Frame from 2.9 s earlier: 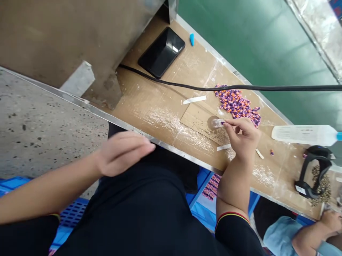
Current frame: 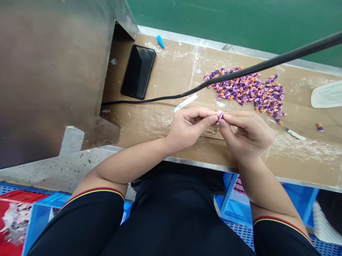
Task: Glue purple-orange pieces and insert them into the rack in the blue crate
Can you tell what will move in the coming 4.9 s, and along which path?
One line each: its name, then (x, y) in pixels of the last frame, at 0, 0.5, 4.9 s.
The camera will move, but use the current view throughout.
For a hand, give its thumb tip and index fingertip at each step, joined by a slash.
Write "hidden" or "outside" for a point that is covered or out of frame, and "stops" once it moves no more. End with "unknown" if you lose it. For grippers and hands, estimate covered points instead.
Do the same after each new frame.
left hand: (223, 119)/(222, 118) (219, 125)/(228, 118) (166, 175)/(172, 178)
right hand: (217, 120)/(219, 121) (219, 121)/(222, 121) (242, 92)/(241, 99)

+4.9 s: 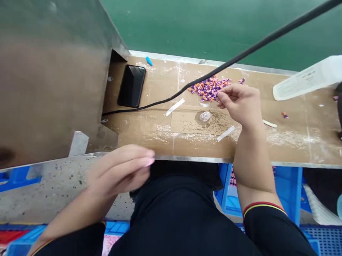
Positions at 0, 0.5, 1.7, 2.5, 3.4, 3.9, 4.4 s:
purple-orange piece: (217, 95) (214, 109) (214, 115) (200, 110) (197, 107) stops
small pink part: (150, 161) (199, 116) (193, 109) (196, 107) (192, 106) (194, 108) (194, 109)
left hand: (162, 160)/(167, 158) (201, 116)/(199, 119) (199, 107)/(193, 111) (199, 109)/(199, 106) (194, 104)/(193, 109) (196, 106)/(196, 110) (198, 110)/(198, 112)
right hand: (217, 93)/(218, 99) (213, 110)/(212, 111) (219, 116)/(216, 118) (199, 110)/(201, 111) (197, 111)/(196, 108) (196, 111)/(195, 110) (195, 113)/(196, 115)

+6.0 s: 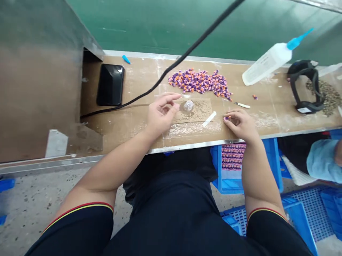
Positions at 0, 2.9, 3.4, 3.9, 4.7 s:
purple-orange piece: hidden (206, 81) (193, 98) (189, 105) (188, 94)
right hand: (225, 121)/(225, 118) (205, 82)/(203, 83) (193, 98)/(192, 100) (191, 104)/(190, 108) (186, 94)/(187, 93)

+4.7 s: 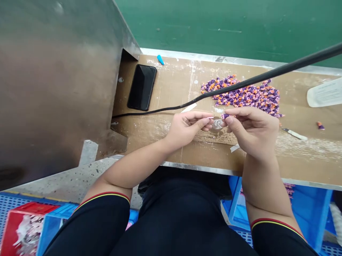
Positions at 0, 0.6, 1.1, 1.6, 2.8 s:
purple-orange piece: (225, 116) (216, 115) (215, 116) stops
small pink part: (211, 120) (207, 113) (209, 114) (209, 114) (211, 117)
left hand: (215, 120)/(214, 117) (213, 113)/(208, 115) (214, 115)/(213, 116) (212, 117)/(211, 116) (209, 126)/(218, 116)
right hand: (224, 117)/(223, 113) (216, 116)/(212, 113) (215, 118)/(213, 114) (210, 121)/(207, 116) (211, 121)/(210, 118)

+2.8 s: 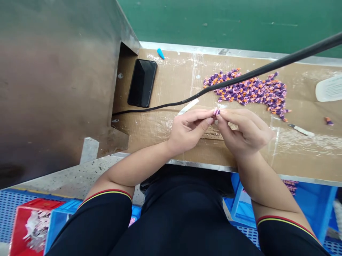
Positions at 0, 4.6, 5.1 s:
purple-orange piece: hidden (233, 116) (226, 119)
right hand: (214, 118)/(214, 114) (235, 114)/(233, 112) (229, 120)/(227, 120)

